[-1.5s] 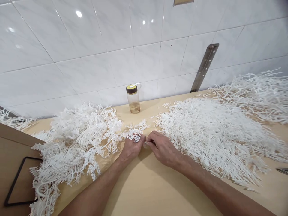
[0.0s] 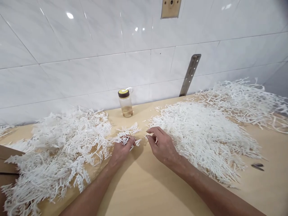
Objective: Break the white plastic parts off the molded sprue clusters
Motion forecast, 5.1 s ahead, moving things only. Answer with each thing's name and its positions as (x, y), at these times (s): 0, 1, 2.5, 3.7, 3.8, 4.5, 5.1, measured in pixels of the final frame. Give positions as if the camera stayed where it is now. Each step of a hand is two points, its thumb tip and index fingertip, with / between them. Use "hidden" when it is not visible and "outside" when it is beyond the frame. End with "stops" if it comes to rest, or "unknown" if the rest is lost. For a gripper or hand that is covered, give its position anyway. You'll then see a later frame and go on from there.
left hand: (134, 136)/(134, 145) (137, 140)/(136, 146) (136, 140)/(136, 146) (132, 136)/(133, 144) (133, 136)/(133, 144) (134, 136)/(134, 142) (131, 133)/(136, 138)
right hand: (150, 135)/(147, 133) (141, 144)/(141, 145) (141, 145)/(141, 146) (148, 138)/(145, 139) (150, 136)/(146, 136) (141, 147)/(142, 151) (155, 133)/(152, 133)

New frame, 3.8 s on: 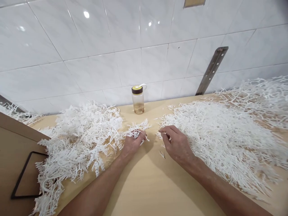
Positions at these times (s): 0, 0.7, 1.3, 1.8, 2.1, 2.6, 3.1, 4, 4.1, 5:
white plastic sprue cluster: (138, 134) (139, 136) (140, 135) (141, 136) (144, 138) (148, 140) (148, 140) (141, 135) (141, 135) (138, 135)
left hand: (145, 131)/(145, 140) (147, 132)/(146, 138) (145, 129)/(148, 134) (152, 136)/(148, 140) (151, 134)/(146, 147) (152, 135)/(142, 148) (155, 135)/(143, 146) unknown
right hand: (164, 133)/(159, 133) (153, 143)/(154, 147) (168, 130)/(165, 130) (155, 139)/(153, 138) (155, 139)/(155, 143) (157, 135)/(158, 139) (157, 134)/(159, 140) (154, 137)/(155, 141) stops

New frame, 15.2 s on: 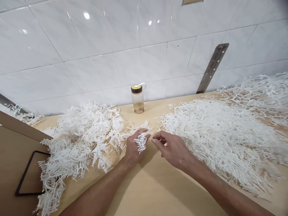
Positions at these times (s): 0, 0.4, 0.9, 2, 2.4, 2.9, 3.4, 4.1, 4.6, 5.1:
white plastic sprue cluster: (141, 142) (150, 144) (151, 142) (148, 136) (149, 136) (150, 136) (149, 137) (151, 140) (151, 142) (147, 138)
left hand: (148, 137)/(147, 131) (151, 145)/(154, 130) (151, 144)/(152, 137) (152, 137)/(148, 138) (152, 137)/(152, 141) (150, 137)/(150, 143) (151, 138)/(148, 145) (152, 142)/(150, 147) (156, 143)/(153, 147) (150, 138)/(151, 141)
right hand: (155, 140)/(154, 142) (153, 135)/(154, 144) (156, 138)/(158, 140) (154, 138)/(154, 138) (155, 138)/(155, 140) (156, 137)/(156, 141) (157, 138)/(158, 142) (159, 138)/(158, 142) (164, 133)/(161, 136) (164, 134)/(163, 137)

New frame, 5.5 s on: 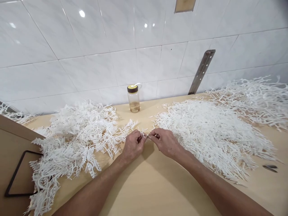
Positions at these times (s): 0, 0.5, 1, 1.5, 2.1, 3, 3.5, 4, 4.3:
white plastic sprue cluster: (144, 135) (147, 140) (143, 136) (138, 135) (140, 133) (144, 134) stops
left hand: (145, 137)/(144, 143) (149, 142)/(148, 145) (146, 137)/(147, 137) (142, 132)/(141, 135) (143, 130)/(142, 134) (147, 135)/(146, 133) (143, 133)/(143, 136) (146, 134)/(143, 141) (145, 135)/(144, 139)
right hand: (150, 136)/(150, 139) (161, 129)/(159, 132) (149, 136)/(150, 136) (146, 141)/(144, 145) (155, 133)/(153, 131) (150, 137)/(149, 141) (148, 137)/(148, 134) (148, 139)/(147, 138) (151, 135)/(150, 138)

